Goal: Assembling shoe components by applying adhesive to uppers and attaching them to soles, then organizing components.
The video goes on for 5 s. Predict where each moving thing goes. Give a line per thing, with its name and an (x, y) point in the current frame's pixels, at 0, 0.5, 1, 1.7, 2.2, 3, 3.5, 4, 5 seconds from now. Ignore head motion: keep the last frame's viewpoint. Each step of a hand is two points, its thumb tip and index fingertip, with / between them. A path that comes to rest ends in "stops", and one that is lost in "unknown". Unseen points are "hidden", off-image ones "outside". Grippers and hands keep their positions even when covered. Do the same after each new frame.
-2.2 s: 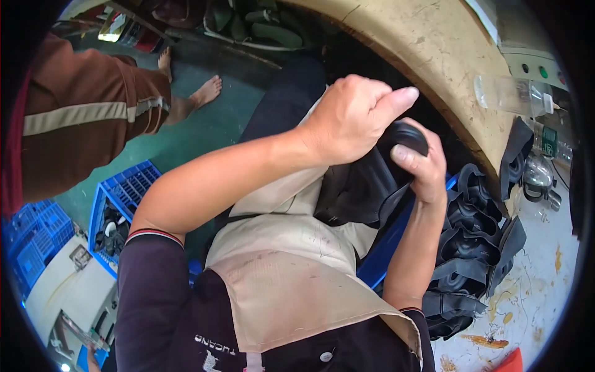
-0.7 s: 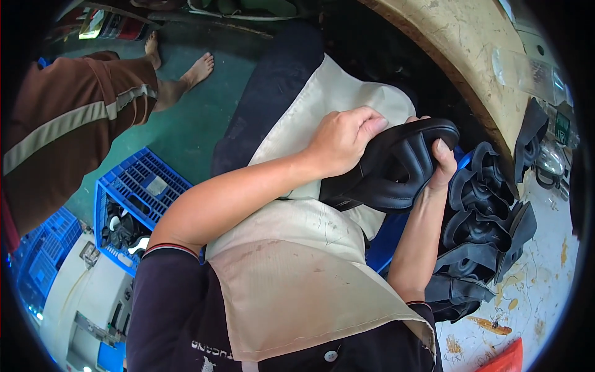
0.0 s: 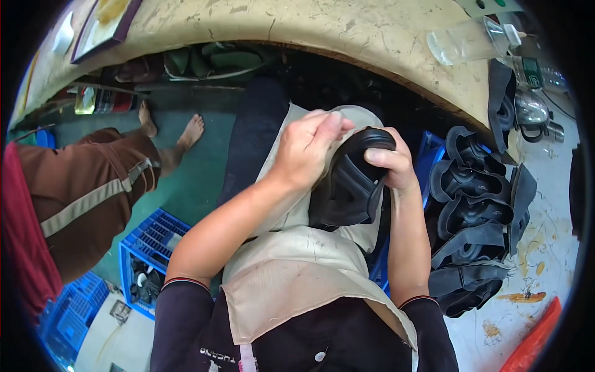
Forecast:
black wedge sandal with white sole: (351, 181) (343, 182) (341, 179) (270, 160) (272, 168) (275, 195) (250, 112) (293, 159) (317, 166)
left hand: (334, 121)/(341, 132) (356, 99)/(354, 108) (333, 69)/(324, 89) (231, 107)/(251, 113) (232, 116)/(260, 132) (240, 153)/(275, 178) (164, 91)/(181, 75) (288, 173)/(270, 83) (308, 184)/(299, 94)
right hand: (371, 157)/(363, 151) (338, 156)/(345, 160) (332, 151)/(332, 154) (277, 176)/(276, 164) (272, 95)/(263, 110) (288, 193)/(266, 160) (390, 119)/(361, 95) (293, 102)/(281, 113) (350, 142)/(345, 125)

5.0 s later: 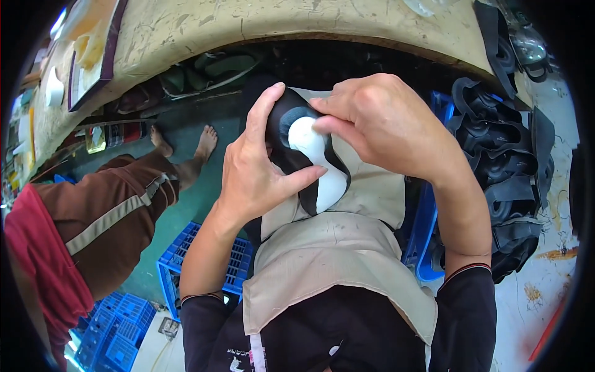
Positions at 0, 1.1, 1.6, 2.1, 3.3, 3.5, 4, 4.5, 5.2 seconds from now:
black wedge sandal with white sole: (311, 153) (325, 155) (328, 157) (330, 164) (330, 155) (323, 157) (277, 176) (267, 175) (299, 155)
left hand: (310, 173)/(276, 90) (310, 187)/(304, 92) (287, 184)/(292, 102) (267, 140)/(282, 103) (275, 134)/(268, 101) (270, 133)/(260, 103) (245, 176)/(206, 133) (253, 175)/(216, 124) (265, 189)/(240, 155)
right hand: (338, 123)/(329, 108) (316, 117)/(290, 92) (293, 136)/(274, 103) (298, 137)/(284, 99) (288, 130)/(283, 105) (303, 150)/(298, 127) (300, 202)/(295, 165) (261, 172)/(257, 145) (309, 174)/(304, 121)

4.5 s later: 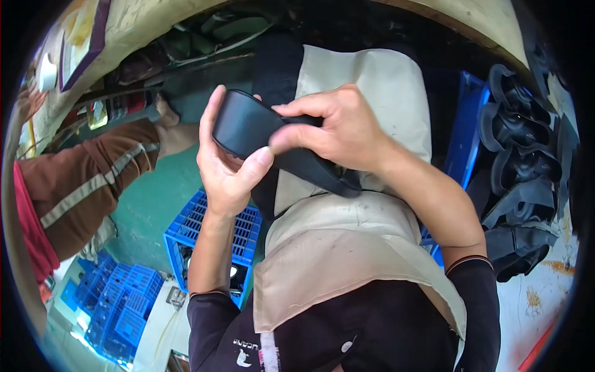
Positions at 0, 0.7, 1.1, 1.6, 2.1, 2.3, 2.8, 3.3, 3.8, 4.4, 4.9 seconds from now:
black wedge sandal with white sole: (282, 144) (303, 137) (282, 153) (245, 247) (207, 328) (215, 284) stops
left hand: (277, 156)/(230, 91) (286, 168)/(258, 129) (292, 176)/(261, 166) (260, 258)/(235, 254) (216, 322)/(220, 325) (239, 280)/(244, 280) (240, 218)/(235, 216) (230, 211)/(230, 221) (244, 349)/(264, 337) (254, 312)/(266, 305) (218, 330)/(224, 327)
right hand: (286, 152)/(281, 118) (342, 155)/(337, 92) (293, 144)/(308, 98) (247, 230)/(224, 191) (290, 213)/(271, 191) (295, 204)/(273, 181) unknown

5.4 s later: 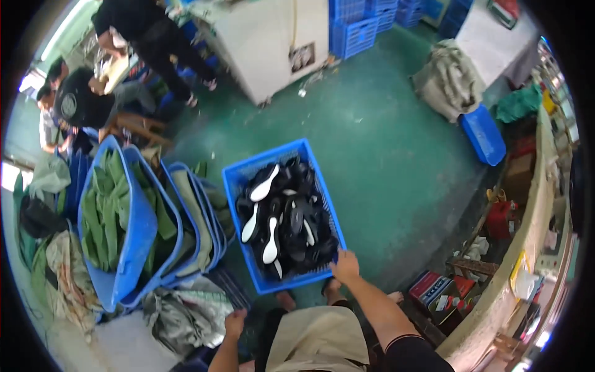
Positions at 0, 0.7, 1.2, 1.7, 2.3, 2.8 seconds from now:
black wedge sandal with white sole: (265, 182) (267, 182) (355, 139) (359, 144) (360, 112) (411, 3)
blue crate of black sandals: (284, 219) (290, 219) (360, 187) (369, 189) (385, 166) (454, 85)
left hand: (244, 311)/(244, 318) (275, 263)/(273, 263) (340, 211)/(338, 216) (326, 179)/(334, 183) (329, 179)/(341, 183) (350, 92)/(364, 104)
right hand: (332, 265)/(340, 250) (348, 225)/(350, 226) (367, 231)/(369, 223) (367, 219)/(366, 214) (381, 188)/(377, 190) outside

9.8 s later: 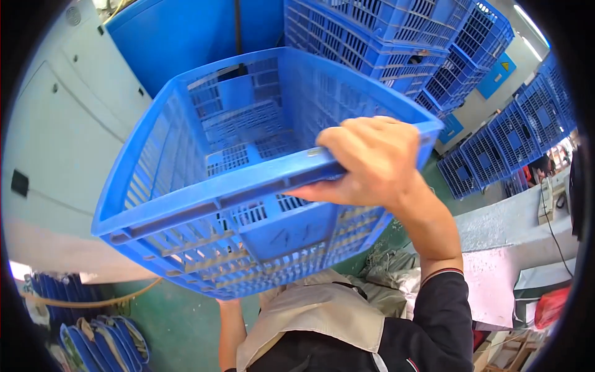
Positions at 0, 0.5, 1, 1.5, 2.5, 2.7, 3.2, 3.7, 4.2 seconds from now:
empty blue crate marked 41: (265, 172) (263, 256) (323, 333) (328, 319) (329, 277) (329, 316) outside outside outside
empty dusty blue crate: (268, 167) (268, 167) (268, 167) (268, 167) (266, 145) (266, 135) (274, 172) (276, 264) (266, 307)
left hand: (204, 277)/(215, 255) (191, 336)/(201, 328) (189, 328)/(215, 331) (198, 200)/(207, 207) (220, 128)/(227, 123) (208, 119)/(221, 113) (179, 179)/(209, 168) (135, 369)/(153, 364) outside
right hand: (300, 169)/(336, 144) outside outside (388, 332)/(414, 336) (346, 315)/(373, 314) (339, 346)/(361, 349) outside unknown

